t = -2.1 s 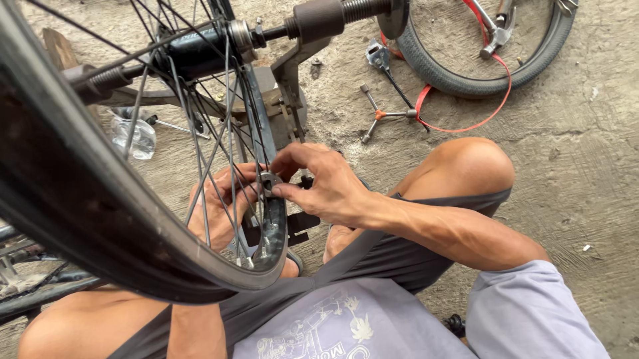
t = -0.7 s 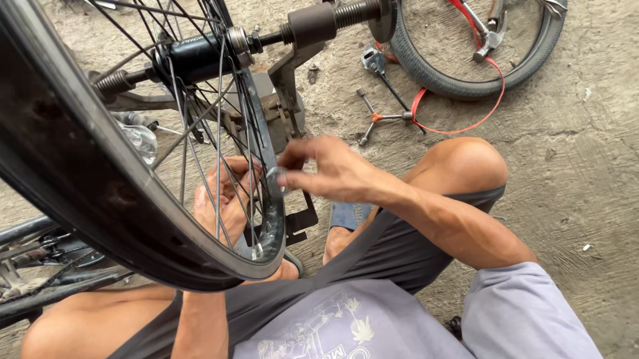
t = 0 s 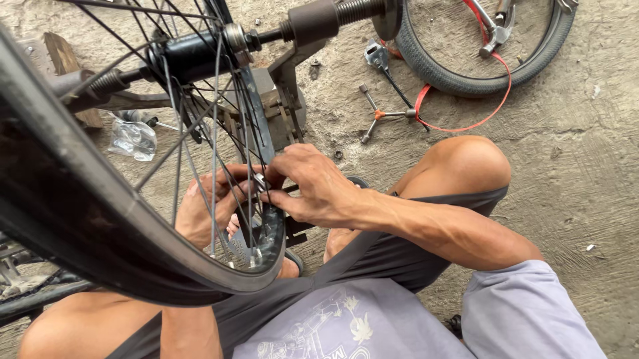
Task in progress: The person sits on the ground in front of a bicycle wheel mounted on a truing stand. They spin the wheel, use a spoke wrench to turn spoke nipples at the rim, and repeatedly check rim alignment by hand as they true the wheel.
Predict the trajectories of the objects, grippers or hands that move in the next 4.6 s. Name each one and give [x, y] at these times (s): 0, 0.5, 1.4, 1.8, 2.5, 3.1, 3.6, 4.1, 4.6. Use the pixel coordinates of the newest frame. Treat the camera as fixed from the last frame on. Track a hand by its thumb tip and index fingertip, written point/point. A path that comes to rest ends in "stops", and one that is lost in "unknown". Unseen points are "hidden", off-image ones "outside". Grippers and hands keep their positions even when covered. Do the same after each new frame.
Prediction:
small round metal spoke wrench: [261, 182] [260, 176] [278, 186] [265, 190] [267, 186] [281, 154] [259, 191] [256, 186] [262, 178]
left hand: [256, 181]/[260, 173] [266, 189]/[255, 176] [256, 183]/[250, 173] [255, 197]/[253, 177] [259, 202]/[255, 189] [251, 176]/[253, 176] [256, 197]/[258, 176] [256, 194]/[260, 178] [250, 179]/[251, 183]
right hand: [267, 197]/[271, 182] [270, 169]/[262, 167] [290, 189]/[288, 177] [277, 201]/[275, 182] [277, 185]/[270, 173] [288, 154]/[283, 148] [275, 202]/[271, 184] [272, 206]/[265, 183] [265, 181]/[266, 174]

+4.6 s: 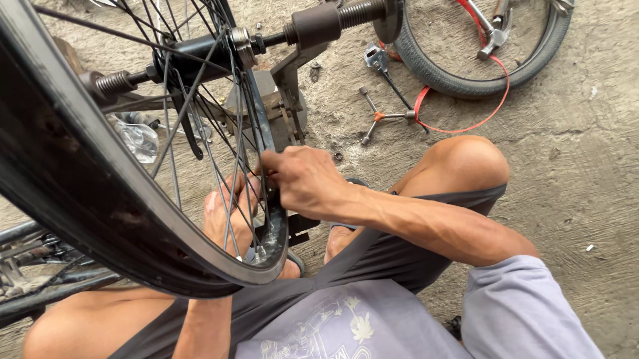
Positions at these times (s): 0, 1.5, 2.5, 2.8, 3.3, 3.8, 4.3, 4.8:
small round metal spoke wrench: [266, 177] [271, 186] [287, 155] [272, 192] [263, 185] [265, 185] [284, 170] [275, 188]
left hand: [254, 178]/[255, 183] [263, 195]/[263, 174] [235, 164]/[253, 159] [256, 178]/[255, 169] [258, 191]/[259, 175] [254, 193]/[260, 174] [261, 174]/[247, 151] [259, 191]/[257, 172]
right hand: [269, 180]/[270, 174] [281, 184]/[276, 174] [295, 153]/[291, 144] [284, 197]/[278, 180] [271, 200]/[275, 183] [276, 178]/[270, 169] [293, 161]/[278, 151] [287, 197]/[279, 181]

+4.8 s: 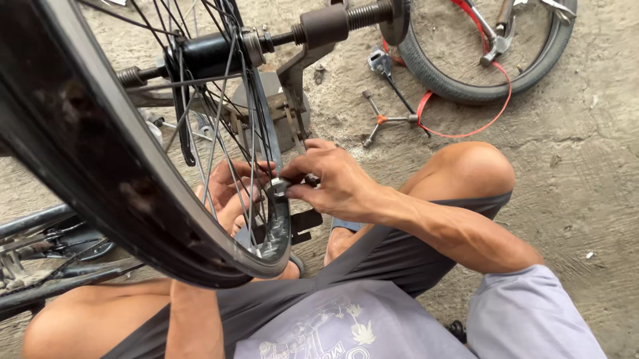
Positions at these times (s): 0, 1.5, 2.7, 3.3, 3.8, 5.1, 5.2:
small round metal spoke wrench: [279, 187] [279, 175] [262, 180] [271, 181] [264, 179] [269, 182] [271, 182]
left hand: [263, 190]/[261, 171] [255, 166]/[256, 164] [263, 194]/[258, 174] [252, 176]/[265, 171] [254, 170]/[258, 159] [262, 179]/[264, 167] [263, 181]/[264, 168]
right hand: [290, 197]/[283, 180] [293, 177]/[283, 169] [279, 177]/[274, 176] [284, 183]/[285, 175] [284, 179]/[266, 171] [277, 196]/[276, 175] [280, 196]/[276, 171]

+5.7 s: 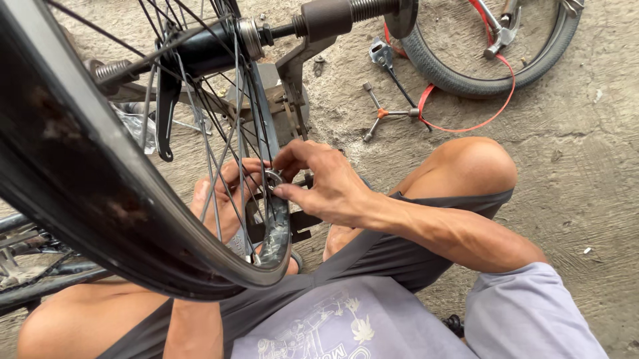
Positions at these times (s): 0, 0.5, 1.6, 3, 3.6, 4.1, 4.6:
black spoked bicycle wheel: [196, 70] [191, 69] [194, 68] [187, 65] [191, 64] [188, 67] [184, 64]
left hand: [245, 171]/[263, 166] [266, 183]/[259, 177] [253, 178]/[262, 162] [265, 182]/[259, 179] [265, 175]/[266, 159] [265, 182]/[258, 172] [257, 183]/[256, 165]
right hand: [279, 191]/[278, 167] [288, 174]/[280, 171] [279, 180]/[282, 165] [274, 185]/[275, 171] [264, 186]/[262, 168] [271, 186]/[274, 161] [268, 194]/[280, 181]

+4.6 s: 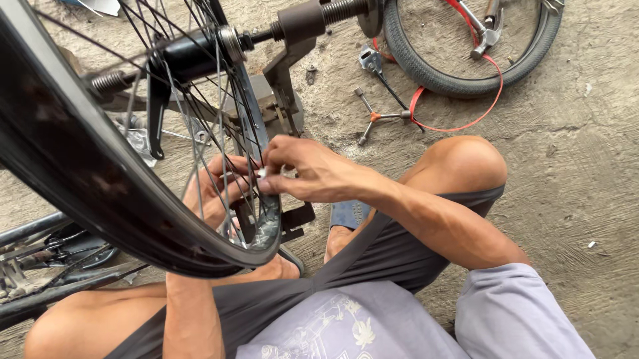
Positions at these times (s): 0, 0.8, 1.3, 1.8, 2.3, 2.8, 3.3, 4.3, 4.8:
right hand: [262, 191]/[274, 179] [269, 185]/[269, 166] [267, 187]/[274, 177] [265, 175]/[275, 166] [260, 176]/[269, 160] [262, 178]/[273, 154] [267, 182]/[277, 165] [264, 188]/[277, 168] [265, 184]/[260, 155]

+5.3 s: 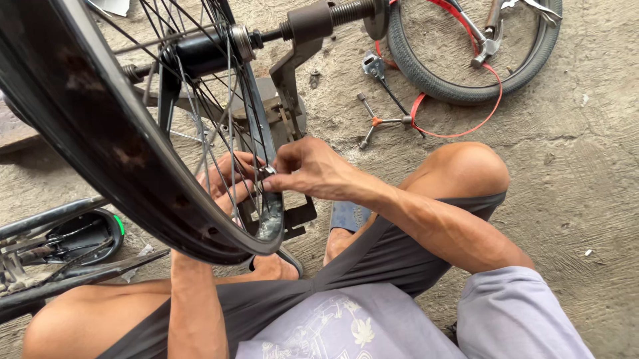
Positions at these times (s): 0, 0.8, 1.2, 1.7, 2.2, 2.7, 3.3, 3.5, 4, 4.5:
black spoked bicycle wheel: [194, 70] [219, 49] [204, 70] [165, 114] [114, 141] [132, 134] [104, 133] [95, 141] [100, 145] [101, 141]
small round metal spoke wrench: [268, 173] [298, 158] [316, 149] hidden hidden hidden hidden hidden hidden hidden
left hand: [260, 181]/[261, 161] [264, 182]/[260, 171] [272, 196]/[273, 198] [224, 176]/[247, 193] [175, 121]/[205, 134] [187, 136]/[208, 151] [188, 142]/[169, 132] [176, 148]/[151, 141] [178, 149]/[152, 141] [184, 148]/[155, 137]
right hand: [269, 189]/[287, 180] [258, 187]/[265, 166] [278, 158]/[292, 138] [305, 187]/[309, 173] [156, 196]/[157, 194] [187, 186]/[191, 187] [188, 199]/[173, 184] [188, 192]/[173, 182] [196, 194]/[195, 187] [203, 186]/[196, 193]

